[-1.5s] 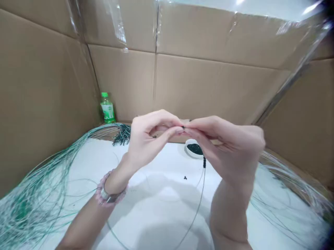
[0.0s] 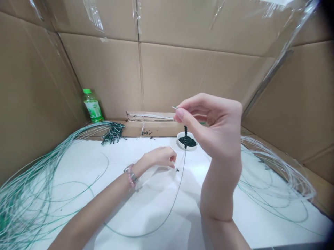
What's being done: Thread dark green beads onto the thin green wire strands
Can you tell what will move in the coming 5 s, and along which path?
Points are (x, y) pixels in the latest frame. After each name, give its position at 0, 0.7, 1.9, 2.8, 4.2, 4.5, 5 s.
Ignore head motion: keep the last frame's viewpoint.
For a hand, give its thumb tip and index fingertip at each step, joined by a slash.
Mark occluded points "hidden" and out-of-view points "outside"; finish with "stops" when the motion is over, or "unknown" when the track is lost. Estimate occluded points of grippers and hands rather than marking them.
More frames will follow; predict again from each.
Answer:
thin green wire strand with beads: (186, 151) (187, 151) (181, 168) (181, 167) (176, 164) (186, 167) (185, 159)
left hand: (173, 167)/(173, 162) (175, 161)/(175, 166) (165, 117)/(166, 120) (161, 119)/(167, 119) (165, 124)/(169, 121) (166, 125)/(169, 120) (164, 119)/(169, 117)
right hand: (179, 112)/(177, 117) (180, 112)/(177, 118) (169, 130)/(165, 132) (169, 130)/(165, 130) (175, 126)/(168, 133) (173, 125)/(167, 129) (170, 122)/(167, 128)

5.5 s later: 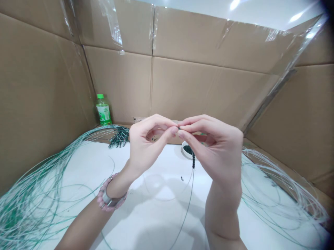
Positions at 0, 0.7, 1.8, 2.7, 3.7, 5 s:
thin green wire strand with beads: (194, 170) (189, 165) (197, 167) (198, 165) (192, 176) (188, 169)
dark green bead: hidden hidden hidden (164, 118) (175, 127) (174, 127)
left hand: (177, 131)/(178, 129) (173, 125)/(172, 129) (189, 151)/(183, 154) (171, 119)/(170, 123) (177, 127)/(175, 126) (172, 125)/(176, 126)
right hand: (181, 133)/(180, 135) (181, 136)/(181, 133) (189, 125)/(188, 130) (186, 127)/(185, 130) (181, 132)/(175, 136) (179, 133)/(175, 131)

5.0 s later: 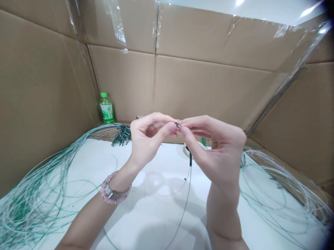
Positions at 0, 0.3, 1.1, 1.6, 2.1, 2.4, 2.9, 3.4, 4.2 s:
thin green wire strand with beads: (191, 168) (191, 168) (193, 173) (182, 171) (191, 190) (194, 218) (219, 167) (227, 164) (225, 175)
left hand: (176, 123)/(179, 124) (179, 124)/(181, 125) (177, 130)/(183, 129) (175, 129)/(177, 132) (186, 143)/(186, 147) (200, 165)/(199, 165) (182, 172)/(181, 169) (182, 177)/(180, 178) (187, 164)/(186, 166)
right hand: (183, 132)/(179, 130) (184, 131)/(178, 131) (184, 131)/(180, 131) (179, 137)/(177, 133) (192, 156)/(190, 152) (199, 168)/(195, 169) (244, 135)/(236, 137) (245, 133)/(238, 136) (211, 121)/(212, 123)

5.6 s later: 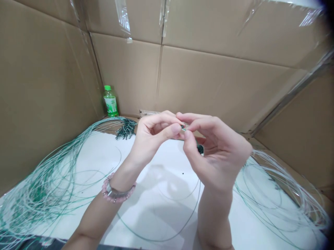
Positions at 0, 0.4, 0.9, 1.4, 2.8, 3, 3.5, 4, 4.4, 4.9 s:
thin green wire strand with beads: (200, 183) (201, 182) (200, 184) (194, 177) (192, 179) (193, 178) (194, 179) (192, 178) (189, 173) (201, 163)
dark green bead: (182, 126) (184, 129) (180, 135) (181, 130) (183, 133) (184, 133) (183, 132) (180, 131) hidden hidden
left hand: (182, 126)/(186, 127) (183, 130)/(187, 130) (177, 135)/(185, 133) (179, 130)/(185, 129) (178, 133)/(183, 134) (179, 133)/(184, 133) (177, 132)/(183, 133) (176, 130)/(179, 136) (175, 129)/(175, 135) (185, 134)/(185, 134)
right hand: (185, 137)/(186, 136) (185, 138)/(188, 137) (183, 142)/(180, 141) (183, 137)/(182, 134) (186, 142)/(182, 139) (187, 142)/(183, 139) (186, 139)/(183, 137) (184, 136)/(183, 135) (185, 141)/(184, 140) (201, 127)/(200, 129)

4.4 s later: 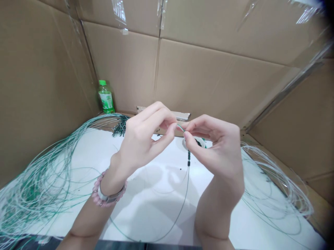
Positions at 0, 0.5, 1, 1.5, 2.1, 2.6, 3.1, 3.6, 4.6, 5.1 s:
thin green wire strand with beads: (189, 167) (201, 158) (218, 158) (216, 162) (200, 174) (200, 174) (201, 177) (197, 165) (192, 164) (186, 162)
dark green bead: (181, 169) (181, 169) (180, 144) (180, 121) (180, 120) (181, 120) (182, 120) (182, 121) (184, 126) hidden
left hand: (175, 124)/(175, 130) (183, 130)/(183, 131) (177, 168)/(179, 169) (179, 127)/(179, 129) (183, 120)/(181, 121) (184, 122)/(182, 121) (183, 123)/(184, 121) (179, 121)/(184, 119) (181, 129)/(188, 127) (176, 124)/(182, 127)
right hand: (185, 136)/(184, 135) (200, 123)/(200, 124) (222, 116)/(222, 119) (215, 118)/(216, 119) (185, 130)/(185, 127) (186, 128)/(186, 126) (184, 129)/(187, 126) (186, 128)/(184, 126) (191, 128)/(184, 132) (183, 132)/(182, 132)

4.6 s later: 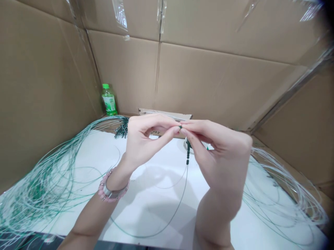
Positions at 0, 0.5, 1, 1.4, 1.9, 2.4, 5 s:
thin green wire strand with beads: (187, 166) (183, 163) (179, 162) (180, 150) (168, 149) (169, 149) (95, 116)
left hand: (178, 130)/(184, 128) (173, 126)/(179, 128) (174, 119)/(177, 119) (191, 131)/(195, 143) (177, 115)/(177, 130) (176, 114)/(174, 130) outside
right hand: (187, 130)/(180, 134) (180, 133)/(179, 134) (178, 126)/(176, 129) (197, 107)/(196, 111) (180, 112)/(179, 114) (179, 115)/(179, 117) (121, 89)/(123, 90)

